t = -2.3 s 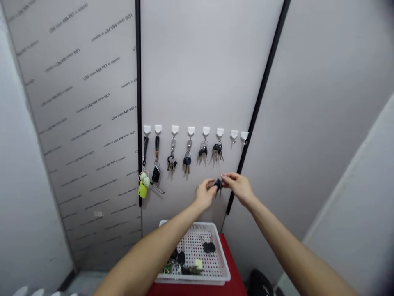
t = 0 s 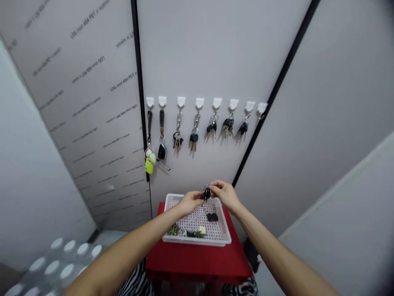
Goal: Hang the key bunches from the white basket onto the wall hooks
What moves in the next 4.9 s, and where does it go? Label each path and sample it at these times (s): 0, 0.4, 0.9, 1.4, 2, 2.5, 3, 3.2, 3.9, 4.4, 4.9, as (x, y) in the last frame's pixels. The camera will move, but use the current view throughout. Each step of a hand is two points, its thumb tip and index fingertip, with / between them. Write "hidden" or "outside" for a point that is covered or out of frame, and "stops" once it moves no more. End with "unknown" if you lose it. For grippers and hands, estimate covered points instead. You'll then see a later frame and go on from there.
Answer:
key bunch with chunky black fobs: (207, 193) (251, 143) (263, 130) (264, 140) (265, 122) (254, 129) stops
left hand: (204, 203)/(210, 198) (241, 153)/(245, 147) (258, 138)/(258, 136) (260, 128)/(265, 127) (254, 134)/(261, 128) (244, 149)/(249, 144) (195, 204)/(198, 200) (189, 211)/(192, 207) (199, 163)/(187, 140) (202, 147)/(190, 123) (158, 138)/(148, 132)
right hand: (209, 186)/(210, 188) (256, 136)/(257, 137) (270, 124)/(269, 125) (267, 132)/(262, 132) (273, 116)/(268, 113) (268, 123)/(265, 122) (217, 195)/(215, 197) (212, 204)/(208, 205) (210, 158)/(223, 134) (207, 147)/(221, 122) (175, 132)/(178, 128)

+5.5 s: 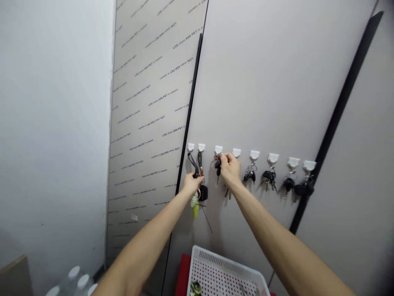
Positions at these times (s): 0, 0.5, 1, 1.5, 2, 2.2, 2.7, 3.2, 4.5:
key bunch with neon green fob, leaf charm and black strap: (195, 197) (186, 191) (234, 286) outside stops
black car key fob with brown and black strap: (203, 190) (199, 181) outside hidden hidden hidden hidden hidden hidden
silver and black key bunch with metal clip: (219, 165) (219, 194) outside hidden hidden hidden hidden hidden hidden
blue-headed key bunch with metal clip: (228, 191) (228, 191) (228, 191) (228, 191) (240, 179) (247, 167) (248, 172) (234, 275) hidden
small black-headed key bunch: (249, 176) (249, 176) (249, 176) (249, 176) (249, 176) (249, 176) (249, 176) (249, 176) (259, 164)
large black-headed key bunch: (269, 177) (269, 177) (269, 177) (269, 177) (271, 175) (283, 166) (284, 167) (253, 226) hidden
black-headed key bunch on ring: (288, 184) (288, 184) (288, 184) (288, 184) (288, 184) (288, 184) (288, 184) (288, 184) (301, 173)
left hand: (203, 177)/(201, 177) (206, 166)/(205, 168) (234, 281)/(240, 283) (246, 268)/(245, 253) (243, 185)/(237, 181) (248, 167)/(243, 164) (249, 172)/(247, 171) (235, 283)/(235, 277) (256, 160)/(258, 162)
right hand: (222, 155)/(217, 159) (220, 180)/(217, 186) (244, 274)/(243, 283) (265, 237)/(260, 236) (267, 180)/(267, 182) (279, 171)/(274, 173) (289, 168)/(290, 176) (264, 226)/(261, 230) (314, 178)/(310, 185)

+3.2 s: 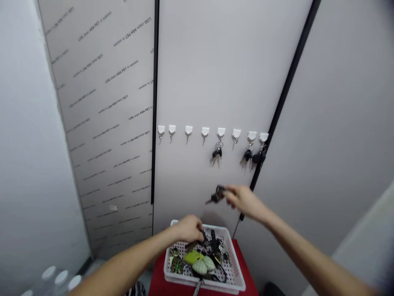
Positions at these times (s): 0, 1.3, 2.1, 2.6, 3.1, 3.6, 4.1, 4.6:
small black-headed key bunch: (217, 152) (224, 140) (234, 127) (234, 176) (211, 230) (200, 245) hidden hidden
black-headed key bunch on ring: (247, 155) (257, 144) (251, 163) (265, 149) (219, 220) (212, 248) hidden hidden
key bunch with chunky black fobs: (259, 157) (259, 157) (259, 157) (277, 139) (223, 217) (219, 248) hidden hidden
left hand: (202, 241)/(203, 236) (220, 136)/(223, 138) (233, 121)/(237, 122) (235, 167)/(237, 169) (208, 224)/(210, 228) (201, 242)/(203, 241) (206, 222)/(203, 229) (203, 173)/(208, 200)
right hand: (225, 192)/(223, 196) (264, 146)/(262, 153) (262, 159)/(257, 162) (276, 144)/(272, 148) (229, 223)/(225, 226) (222, 252)/(217, 253) (222, 231)/(222, 246) (234, 181)/(229, 204)

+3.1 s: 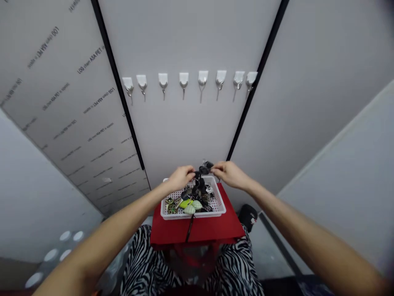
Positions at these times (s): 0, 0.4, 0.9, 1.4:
small black-headed key bunch: (198, 178) (190, 192) hidden hidden
black-headed key bunch on ring: (204, 169) (200, 191) hidden hidden
key bunch with chunky black fobs: (209, 166) (207, 190) hidden hidden
left hand: (194, 174)/(196, 177) (190, 189)/(192, 188) (193, 173)/(191, 179) (181, 123)/(190, 151)
right hand: (213, 169)/(210, 173) (208, 192)/(205, 194) (208, 177)/(208, 188) (217, 128)/(211, 151)

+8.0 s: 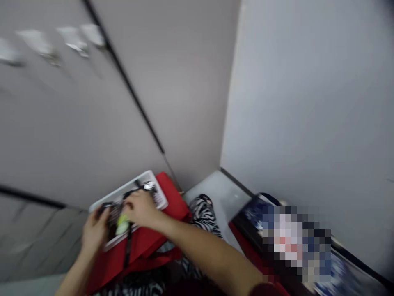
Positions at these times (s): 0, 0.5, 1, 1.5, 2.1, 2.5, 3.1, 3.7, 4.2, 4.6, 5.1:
key bunch with neon green fob, leaf charm and black strap: (123, 221) (123, 221) (123, 221) (124, 220) (112, 204) (107, 194) (84, 172) (90, 216) (92, 215) (79, 204) outside
right hand: (127, 207)/(126, 207) (90, 213)/(92, 205) (75, 201)/(78, 202) (118, 191)/(120, 191) (96, 209)/(104, 209) (78, 196)/(85, 196) (58, 176)/(62, 176) (77, 211)/(70, 196) (70, 214)/(46, 223) outside/(0, 199) outside

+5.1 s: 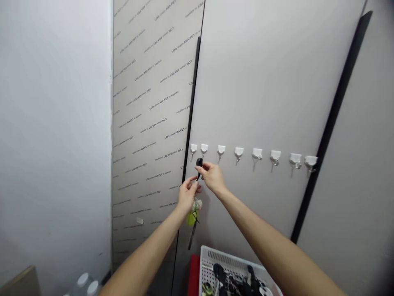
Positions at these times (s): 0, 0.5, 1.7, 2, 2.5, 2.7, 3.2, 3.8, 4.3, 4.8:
key bunch with neon green fob, leaf charm and black strap: (195, 208) (193, 197) (190, 196) stops
black car key fob with brown and black strap: hidden hidden hidden hidden hidden hidden hidden (241, 286) (235, 267) outside
left hand: (199, 183)/(197, 178) (192, 170)/(192, 169) (194, 156)/(194, 154) (195, 159)/(193, 155) (223, 281)/(227, 273) (230, 293)/(233, 285) outside/(240, 295) (240, 286)/(238, 277) (240, 274)/(234, 263) (241, 268)/(251, 284)
right hand: (196, 166)/(199, 172) (188, 158)/(191, 161) (224, 205)/(221, 208) (234, 223)/(231, 226) (256, 292)/(251, 288) outside/(248, 295) outside/(250, 289) outside/(253, 291) (259, 287)/(250, 281) (240, 289)/(232, 285)

